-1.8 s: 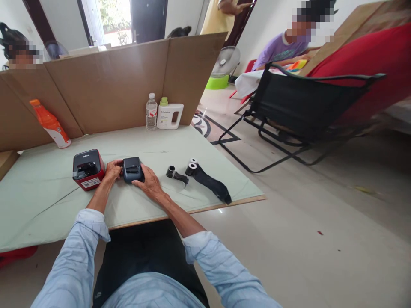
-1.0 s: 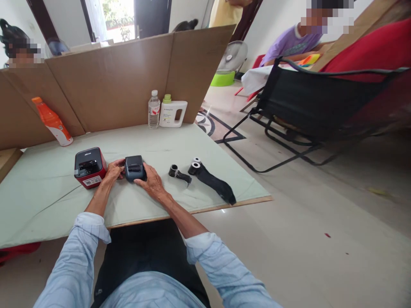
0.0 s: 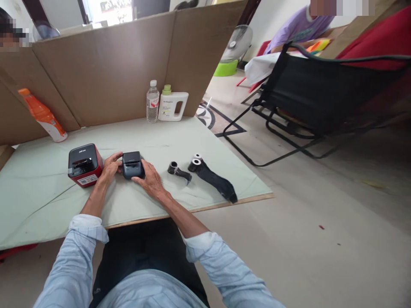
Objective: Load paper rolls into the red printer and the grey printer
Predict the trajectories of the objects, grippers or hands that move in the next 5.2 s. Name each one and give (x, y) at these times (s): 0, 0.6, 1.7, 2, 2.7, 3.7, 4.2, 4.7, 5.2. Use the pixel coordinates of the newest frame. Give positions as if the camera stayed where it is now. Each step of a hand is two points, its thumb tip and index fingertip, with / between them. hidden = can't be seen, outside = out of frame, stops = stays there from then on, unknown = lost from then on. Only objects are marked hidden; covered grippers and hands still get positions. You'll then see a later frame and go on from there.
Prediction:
small black roll with short tail: (173, 168) (173, 168) (173, 168) (173, 170) (171, 175) (152, 177) (131, 155) (128, 155) (131, 158)
thin white roll with black wrap: hidden hidden (131, 157) (133, 157) (171, 167) (173, 170) stops
left hand: (122, 164)/(123, 152) (125, 150)/(123, 153) (127, 155)/(131, 155) (129, 150)/(132, 153) (160, 171)/(169, 167) (125, 148)/(123, 149) (129, 160)/(130, 151) (128, 158)/(130, 154) (127, 160)/(132, 156)
right hand: (133, 178)/(138, 159) (132, 177)/(137, 159) (131, 176)/(136, 157) (155, 163)/(162, 148) (166, 181)/(167, 175) (151, 180)/(152, 179) (135, 160)/(134, 155) (133, 159)/(131, 158) (136, 160)/(134, 161)

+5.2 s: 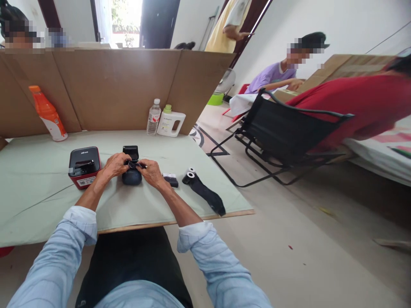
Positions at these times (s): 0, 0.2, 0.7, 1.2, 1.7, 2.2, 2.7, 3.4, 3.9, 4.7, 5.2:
grey portable printer: (132, 170) (132, 170) (132, 170) (132, 170) (130, 167) (132, 171) (131, 171) (131, 172) (133, 169) (138, 159) (161, 157)
left hand: (127, 166)/(132, 162) (127, 165)/(132, 162) (127, 165)/(130, 161) (123, 167)/(128, 166) (121, 156)/(123, 142) (123, 174)/(129, 164) (129, 184)/(126, 163) (127, 184)/(125, 163) (127, 183)/(132, 157) (136, 174)/(136, 147) (157, 169)/(160, 145)
right hand: (137, 166)/(134, 167) (137, 165)/(134, 166) (138, 165)/(131, 162) (135, 166)/(130, 167) (134, 173)/(128, 169) (130, 182)/(132, 168) (132, 184)/(136, 163) (131, 183)/(137, 163) (131, 182)/(139, 160) (162, 175)/(158, 175) (157, 175)/(155, 175)

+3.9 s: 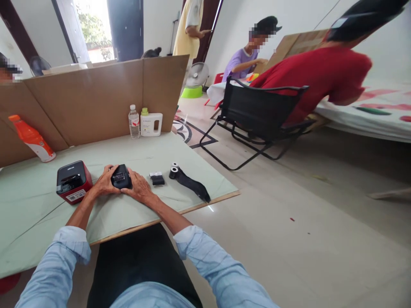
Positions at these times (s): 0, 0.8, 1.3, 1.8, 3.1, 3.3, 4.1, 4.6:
grey portable printer: (121, 177) (124, 167) (146, 160) stops
red and black printer: (74, 182) (74, 182) (74, 182) (74, 182) (104, 183) (111, 185) stops
left hand: (119, 191)/(119, 165) (125, 181)/(121, 156) (145, 172)/(144, 149) (153, 206)/(164, 193) (114, 197)/(102, 181) (117, 198)/(107, 182) (108, 197)/(104, 185) (108, 197)/(105, 187)
right hand: (122, 190)/(126, 168) (150, 177)/(147, 178) (146, 177)/(144, 178) (146, 180)/(143, 182) (116, 195)/(118, 176) (122, 196)/(125, 176) stops

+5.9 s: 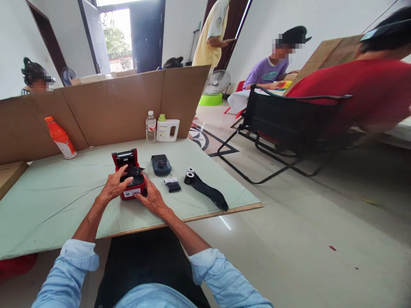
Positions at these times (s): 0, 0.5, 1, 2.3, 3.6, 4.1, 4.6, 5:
thin roll with glossy black strip: (133, 174) (130, 171) (129, 171) (146, 186) (200, 175) (194, 177) (188, 173) (182, 175)
left hand: (131, 179)/(129, 166) (134, 171)/(133, 170) (133, 166)/(132, 167) (144, 191)/(148, 191) (198, 177)/(203, 166) (183, 175)/(198, 169) (178, 172)/(189, 166) (176, 173)/(184, 174)
right hand: (135, 194)/(141, 174) (137, 186)/(141, 169) (133, 177)/(131, 178) (152, 178)/(152, 179) (216, 186)/(211, 188) (204, 191)/(196, 187) (199, 194)/(202, 181) (203, 189)/(212, 174)

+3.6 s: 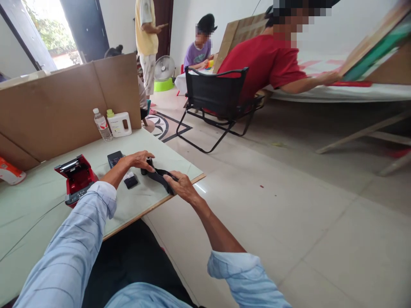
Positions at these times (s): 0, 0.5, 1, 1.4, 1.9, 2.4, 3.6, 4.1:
thin roll with glossy black strip: (152, 169) (147, 173) (140, 171) (131, 175) (113, 195) (85, 183) (90, 180) (86, 178)
left hand: (151, 171)/(155, 159) (138, 173)/(151, 163) (132, 172)/(142, 163) (127, 175)/(134, 174) (111, 198)/(120, 198) (80, 189)/(86, 184) (82, 185)/(88, 182) (83, 187)/(89, 183)
right hand: (164, 176)/(163, 178) (157, 183)/(151, 181) (152, 188)/(154, 174) (151, 184)/(156, 167) (120, 197)/(117, 197) (92, 183)/(83, 185) (95, 181)/(87, 184) (92, 177)/(84, 178)

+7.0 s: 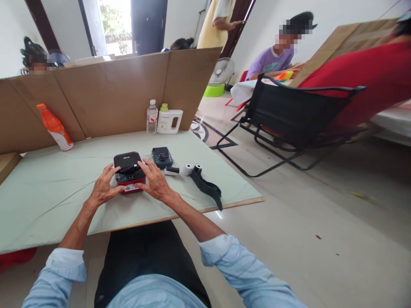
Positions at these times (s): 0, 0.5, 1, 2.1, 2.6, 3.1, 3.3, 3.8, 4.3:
red and black printer: (129, 173) (129, 172) (129, 173) (108, 176) (86, 175) (86, 171) stops
left hand: (124, 187)/(120, 168) (125, 187)/(121, 169) (126, 188)/(121, 168) (106, 192)/(98, 172) (86, 187)/(75, 170) (96, 196)/(77, 180) (114, 203)/(113, 192) (150, 170)/(154, 156) (161, 166)/(165, 146)
right hand: (135, 183)/(135, 165) (135, 185)/(136, 166) (135, 185)/(139, 162) (112, 192)/(118, 165) (91, 188)/(97, 164) (112, 195)/(111, 187) (125, 195)/(125, 190) (144, 189)/(142, 187) (144, 189)/(142, 186)

